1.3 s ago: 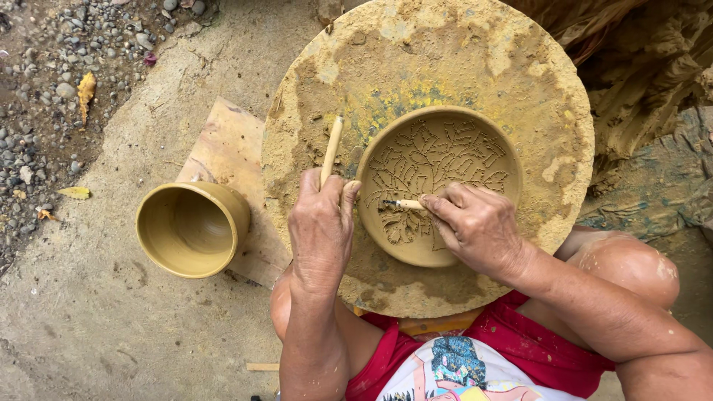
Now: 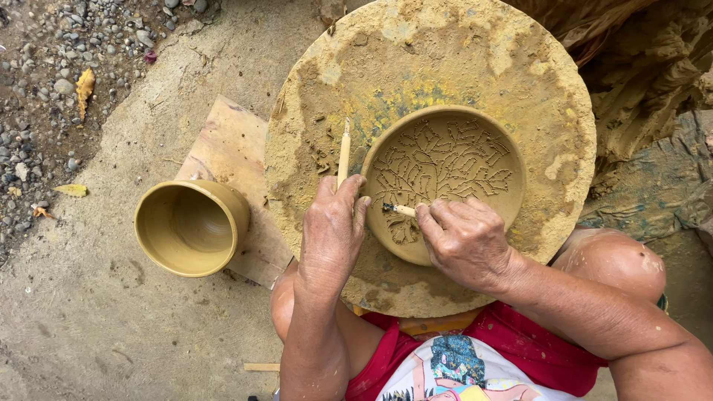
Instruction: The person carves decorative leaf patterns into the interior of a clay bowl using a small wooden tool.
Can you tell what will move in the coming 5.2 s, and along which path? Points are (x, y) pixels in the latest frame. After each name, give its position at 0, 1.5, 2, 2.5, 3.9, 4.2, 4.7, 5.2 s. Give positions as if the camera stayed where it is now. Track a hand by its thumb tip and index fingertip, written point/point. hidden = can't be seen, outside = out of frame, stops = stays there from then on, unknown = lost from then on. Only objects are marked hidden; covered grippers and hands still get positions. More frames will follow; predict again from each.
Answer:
wooden carving tool with dark metal tip: (408, 211) (406, 207) (411, 204) (428, 191) (410, 213) (408, 215) (412, 215) (416, 210)
right hand: (430, 221)/(423, 205) (429, 218)/(420, 203) (428, 212)/(427, 203) (445, 199)/(442, 193) (427, 224)/(417, 207) (426, 226)/(414, 208) (427, 222)/(418, 211) (437, 223)/(425, 203)

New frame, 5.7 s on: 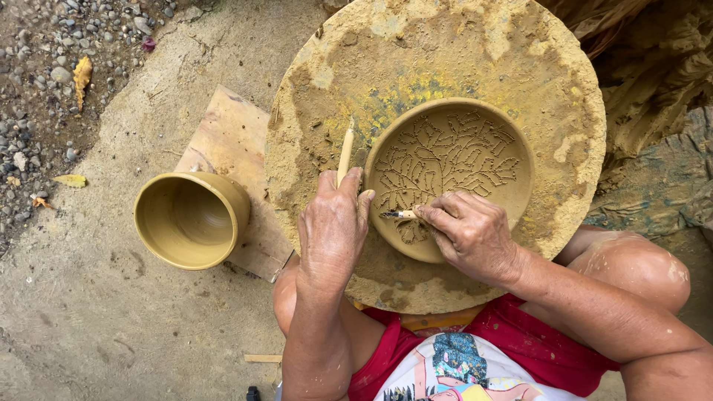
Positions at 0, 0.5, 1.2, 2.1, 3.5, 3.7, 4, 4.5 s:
wooden carving tool with dark metal tip: (411, 215) (425, 200) (412, 199) (458, 155) (390, 168) (380, 176) (379, 180) (376, 187)
wooden carving tool with fine metal tip: (345, 154) (381, 154) (363, 152) (333, 131) (361, 139) stops
left hand: (371, 194)/(355, 170) (392, 202)/(384, 187) (387, 191)/(378, 176) (335, 171)/(340, 163) (365, 205)/(361, 169) stops
right hand: (432, 225)/(419, 211) (438, 206)/(443, 195) (420, 200)/(412, 195) (476, 159)/(471, 147) (380, 188)/(384, 174) (374, 192)/(373, 174) (371, 195)/(369, 175) (372, 202)/(367, 185)

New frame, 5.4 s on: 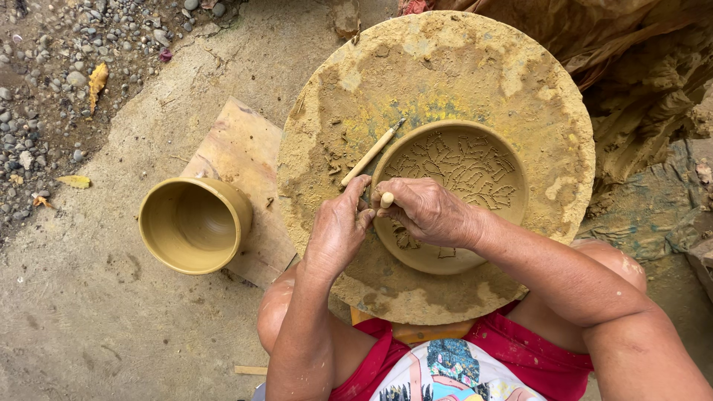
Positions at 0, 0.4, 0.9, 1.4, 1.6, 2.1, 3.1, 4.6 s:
wooden carving tool with dark metal tip: (385, 202) (391, 191) (455, 180) (431, 197) (423, 206) (415, 201) (407, 211) (417, 203)
left hand: (373, 214)/(366, 176) (374, 215)/(371, 177) (398, 203)/(391, 193) (381, 203)/(381, 189) (335, 187)/(328, 176) (376, 219)/(371, 179) stops
right hand: (381, 216)/(379, 199) (384, 204)/(384, 188) (439, 191)/(445, 171) (446, 198)/(449, 191) (436, 215)/(423, 199) (421, 200)/(418, 195) (411, 212)/(406, 205) (420, 202)/(423, 198)

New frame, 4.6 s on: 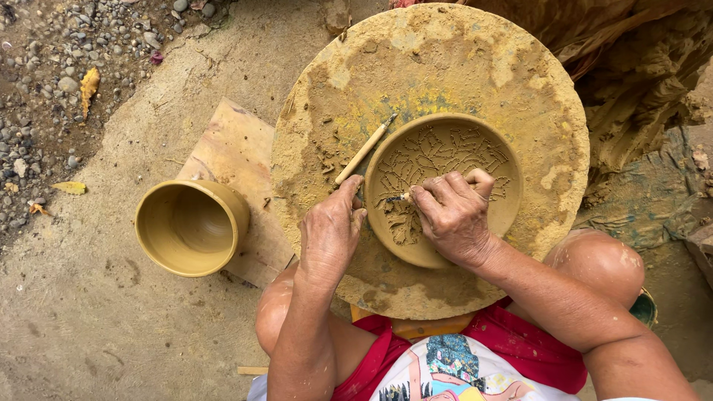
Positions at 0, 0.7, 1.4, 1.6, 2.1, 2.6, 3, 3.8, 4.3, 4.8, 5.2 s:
wooden carving tool with dark metal tip: (410, 196) (403, 201) (410, 193) (403, 200) (404, 199) (400, 198) (406, 194) (406, 203) (402, 205) (407, 196) (435, 181)
left hand: (365, 212)/(359, 176) (364, 212)/(357, 176) (352, 198)/(346, 179) (388, 208)/(381, 192) (347, 202)/(340, 174) (362, 210)/(359, 179) (375, 200)/(364, 184) (360, 210)/(354, 184) (364, 213)/(358, 182) (380, 206)/(370, 190) (325, 189)/(336, 183)
right hand: (413, 195)/(415, 191) (406, 198)/(408, 195) (417, 192)/(419, 190) (409, 200)/(413, 195) (413, 196)/(410, 192) (404, 193)/(405, 192) (406, 196)/(410, 188) (419, 198)/(411, 196) (407, 197)/(407, 197) (409, 193)/(414, 194) (436, 179)/(443, 179)

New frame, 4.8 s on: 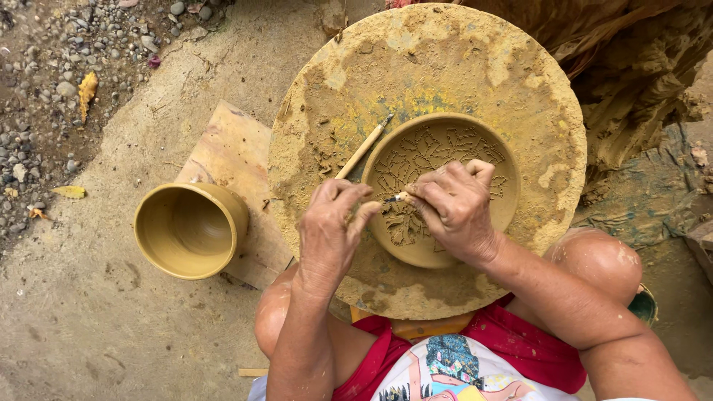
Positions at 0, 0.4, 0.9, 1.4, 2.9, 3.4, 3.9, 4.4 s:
wooden carving tool with dark metal tip: (405, 195) (433, 179) (469, 148) (476, 149) (469, 149) (465, 149) (470, 143) (482, 132)
left hand: (378, 206)/(368, 190) (324, 189)/(334, 184) (525, 398)/(521, 385) (544, 383)/(536, 364) (566, 374)/(564, 333) outside/(603, 350) outside/(655, 371) (376, 192)/(353, 156)
right hand: (408, 192)/(413, 193) (434, 178)/(442, 177) (471, 146)/(478, 142) (476, 148)/(485, 147) (470, 150)/(479, 148) (465, 149)/(475, 148) (473, 145)/(480, 141) (488, 138)/(484, 123)

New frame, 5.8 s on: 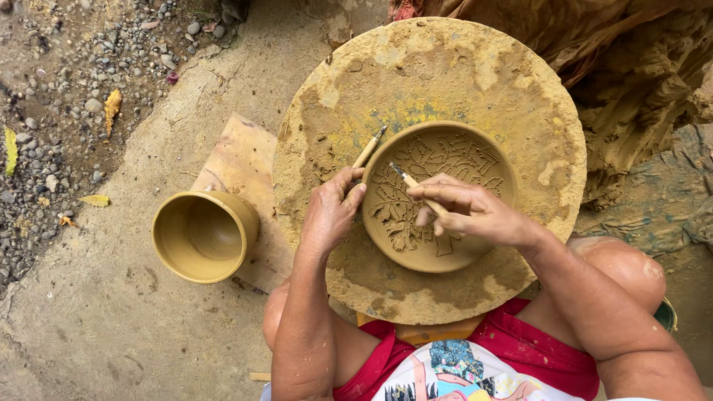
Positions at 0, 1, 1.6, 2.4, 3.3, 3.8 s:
wooden carving tool with dark metal tip: (424, 195) (415, 240) (409, 255) (424, 243) (452, 169) (441, 174)
wooden carving tool with fine metal tip: (367, 151) (361, 162) (355, 167) (355, 172) (355, 203) (355, 195)
left hand: (363, 186)/(361, 172) (367, 199)/(364, 173) (366, 207)/(364, 181) (365, 203)/(363, 178) (346, 183)/(333, 192) (346, 199)/(345, 197)
right hand: (438, 222)/(413, 194) (418, 235)/(390, 209) (421, 251)/(388, 222) (430, 241)/(402, 221) (463, 179)/(456, 157) (458, 194)/(444, 188)

